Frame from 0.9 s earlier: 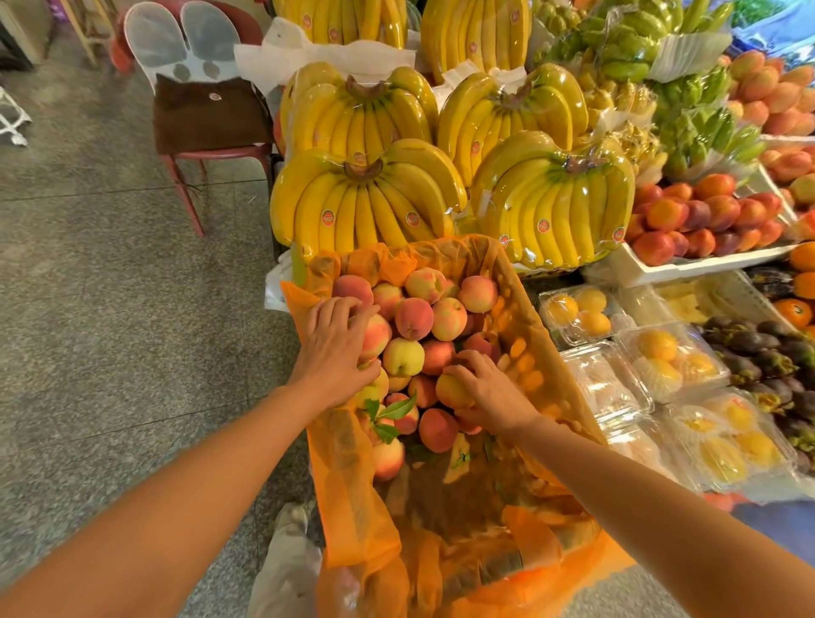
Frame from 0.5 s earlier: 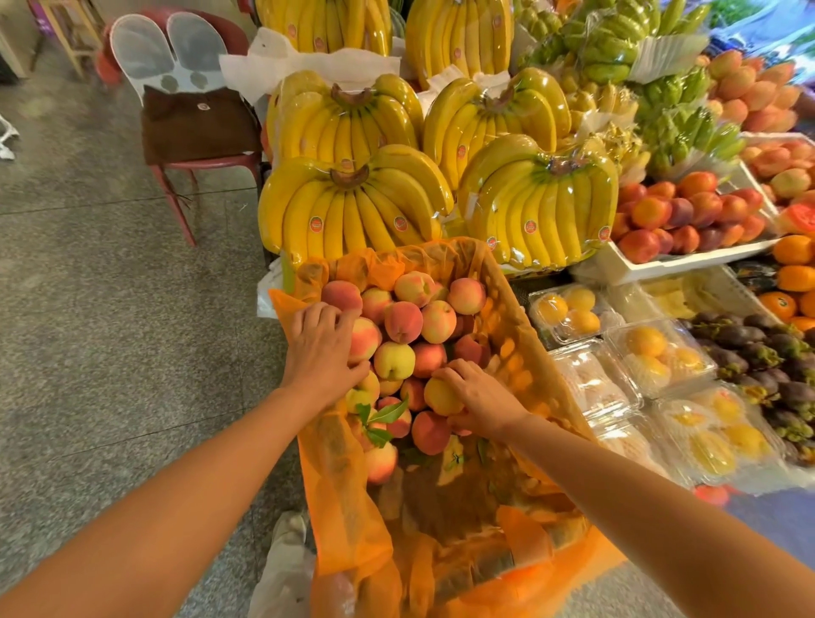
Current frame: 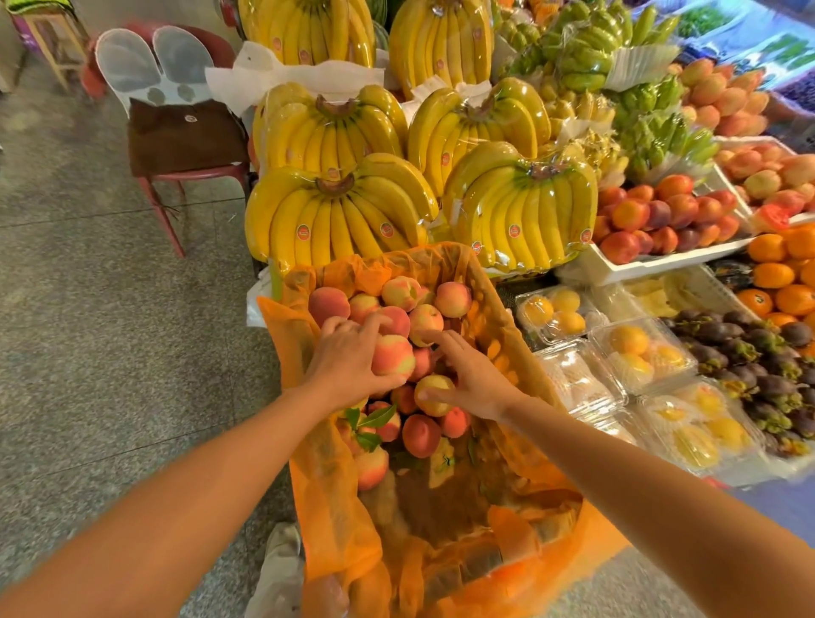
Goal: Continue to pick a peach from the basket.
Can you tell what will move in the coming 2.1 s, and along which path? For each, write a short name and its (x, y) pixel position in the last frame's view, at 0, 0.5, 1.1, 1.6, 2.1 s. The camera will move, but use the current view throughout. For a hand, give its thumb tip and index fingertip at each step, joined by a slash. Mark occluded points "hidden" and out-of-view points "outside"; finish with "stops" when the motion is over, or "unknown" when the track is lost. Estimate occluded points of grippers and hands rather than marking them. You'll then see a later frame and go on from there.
red and yellow peach: (392, 357) (399, 406) stops
left hand: (409, 374)/(389, 319) (371, 400)/(370, 371) (370, 401)/(370, 368) (379, 388)/(369, 365) (364, 396)/(363, 362)
right hand: (415, 389)/(417, 331) (404, 432)/(394, 377) (400, 426)/(396, 378) (420, 394)/(421, 363) (423, 416)/(419, 381)

